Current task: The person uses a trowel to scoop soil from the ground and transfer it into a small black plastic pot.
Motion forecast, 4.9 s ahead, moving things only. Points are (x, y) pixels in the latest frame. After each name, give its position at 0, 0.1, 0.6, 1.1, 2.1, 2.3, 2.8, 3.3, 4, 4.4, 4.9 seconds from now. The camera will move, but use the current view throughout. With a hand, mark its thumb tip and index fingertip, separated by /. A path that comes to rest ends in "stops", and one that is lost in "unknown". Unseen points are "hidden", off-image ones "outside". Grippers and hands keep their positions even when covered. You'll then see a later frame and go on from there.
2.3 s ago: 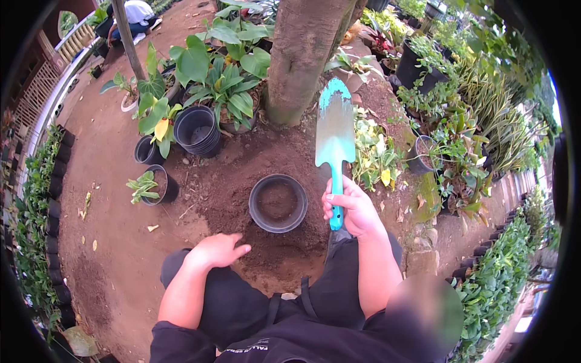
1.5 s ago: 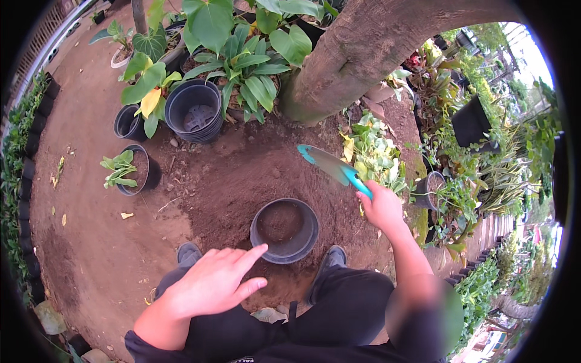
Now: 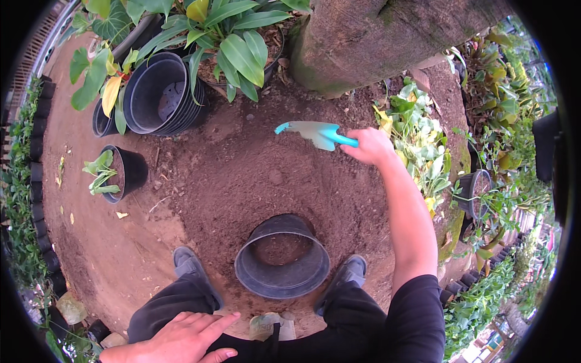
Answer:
turquoise garden trowel: (320, 135) (322, 138) (324, 174) (322, 192) (331, 126) (325, 126) (322, 133) (324, 146) (331, 194) (338, 218) (353, 224)
left hand: (230, 355)/(233, 315) (230, 357)/(233, 317) outside/(231, 333) outside/(236, 342) (225, 362)/(230, 326) (229, 360)/(235, 324) outside/(237, 332) outside/(245, 346) (232, 362)/(226, 333) outside/(232, 337) (236, 356)/(229, 327)
right hand: (346, 148)/(351, 144) (349, 153)/(355, 150) (352, 192)/(359, 186) (351, 200)/(358, 193) (347, 143)/(353, 144) (341, 144)/(346, 145) (335, 153)/(341, 151) (337, 168)/(342, 166) (342, 215)/(348, 214) (343, 240)/(350, 237) (358, 240)/(365, 245)

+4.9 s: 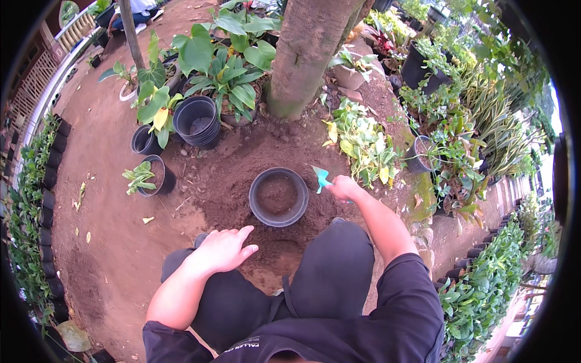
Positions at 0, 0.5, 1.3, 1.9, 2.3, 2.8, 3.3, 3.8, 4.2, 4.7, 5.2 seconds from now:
turquoise garden trowel: (320, 178) (335, 166) (308, 198) (307, 199) (305, 200) (304, 201) (302, 194) (304, 180) (330, 154) (314, 133) (309, 140)
left hand: (254, 249)/(248, 228) (250, 238)/(244, 220) (238, 236)/(230, 223) (239, 234)/(231, 223) (240, 235)/(230, 225) (243, 241)/(234, 231) (243, 241)/(234, 231) (246, 244)/(239, 231) (250, 246)/(247, 229) (238, 234)/(237, 218) (245, 230)/(246, 214)
right hand: (326, 187)/(334, 193) (342, 173)/(348, 183) (322, 201)/(331, 209) (317, 203)/(328, 211) (317, 204)/(328, 212) (316, 204)/(331, 213) (316, 203)/(331, 212) (323, 190)/(329, 197) (343, 167)/(349, 167) (326, 144)/(330, 141) (323, 149)/(326, 146)

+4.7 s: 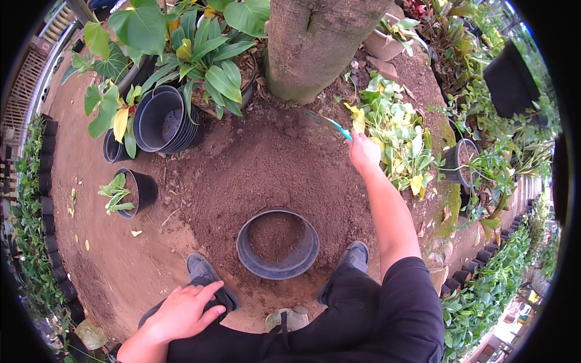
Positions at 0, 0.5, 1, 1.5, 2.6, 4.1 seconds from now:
turquoise garden trowel: (333, 124) (325, 132) (322, 148) (323, 140) (306, 158) (306, 156)
left hand: (223, 313)/(221, 285) (230, 313)/(231, 283) (238, 318)/(239, 288) (241, 321)/(243, 291) (252, 326)/(255, 296) (254, 329)/(253, 310)
right hand: (349, 142)/(355, 137) (344, 146)/(349, 143) (342, 164)/(347, 159) (343, 156)/(346, 151) (320, 162)/(324, 171) (318, 156)/(329, 166)

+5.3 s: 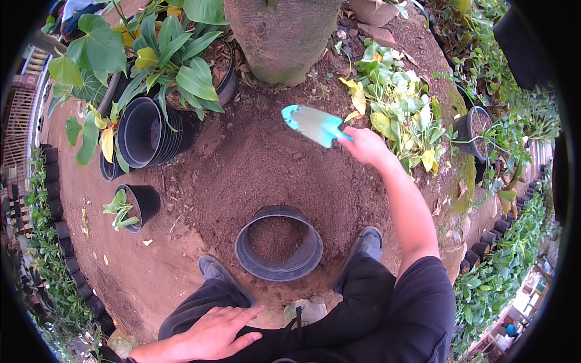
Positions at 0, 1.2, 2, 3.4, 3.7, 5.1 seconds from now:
turquoise garden trowel: (319, 126) (339, 177) (329, 256) (333, 268) (336, 268) (309, 273)
left hand: (261, 339)/(263, 308) (261, 319)/(260, 296) (235, 263)/(228, 253) (239, 270)/(221, 276) (259, 241)/(259, 253) (251, 236)/(250, 239)
right hand: (341, 140)/(347, 139) (348, 193)/(354, 193) (351, 267)/(361, 264) (379, 285)/(378, 267) (381, 287)/(382, 270) (359, 294)/(350, 271)

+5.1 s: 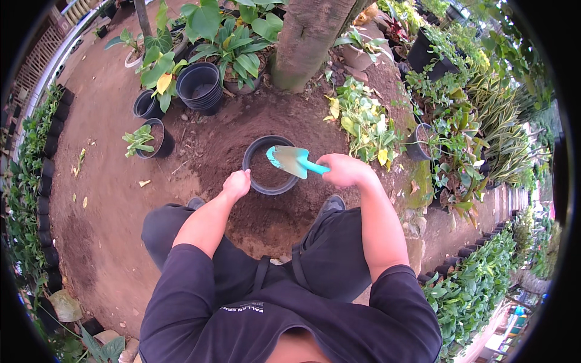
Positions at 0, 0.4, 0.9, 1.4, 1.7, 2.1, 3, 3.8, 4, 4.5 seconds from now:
turquoise garden trowel: (295, 162) (280, 170) (283, 167) (289, 164) (285, 167) (288, 172) (286, 172) stops
left hand: (249, 170)/(244, 179) (252, 174)/(244, 179) (227, 206)/(223, 199) (236, 227)/(235, 226) (242, 217)/(241, 214) (249, 213)/(247, 207) (247, 183)/(242, 177) (247, 180)/(243, 172) stops
right hand: (328, 178)/(321, 171) (298, 186)/(299, 180) (299, 181)/(297, 174) (306, 177)/(307, 171) (302, 178)/(300, 169) (306, 186)/(307, 179) (301, 186)/(301, 178) stops

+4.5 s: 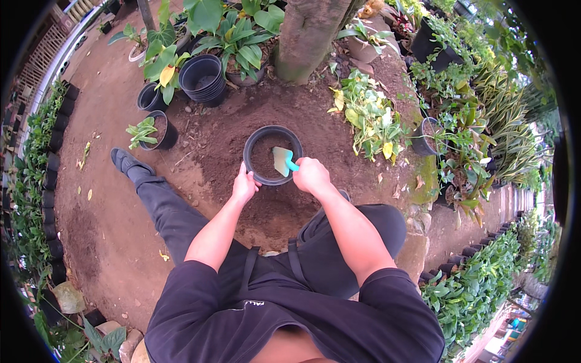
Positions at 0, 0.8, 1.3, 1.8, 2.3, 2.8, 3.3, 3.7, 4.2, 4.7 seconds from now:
turquoise garden trowel: (284, 162) (284, 168) (296, 151) (291, 152) (294, 153) (299, 147) (291, 152) (284, 156) (291, 147) (296, 156)
left hand: (251, 172)/(247, 159) (251, 172)/(247, 158) (252, 171)/(249, 159) (249, 171)/(246, 159) (250, 170)/(247, 158) (250, 169)/(246, 158) (252, 170)/(246, 159) (253, 171)/(247, 159) (255, 170)/(250, 159) (265, 172)/(261, 162)
right hand: (300, 175)/(299, 170) (299, 169)/(299, 175) (306, 174)/(308, 169) (306, 171)/(307, 168) (310, 171)/(309, 162) (319, 168)/(316, 158) (307, 170)/(307, 160) (311, 171)/(305, 159) (308, 162)/(310, 162) (289, 155)/(292, 153)

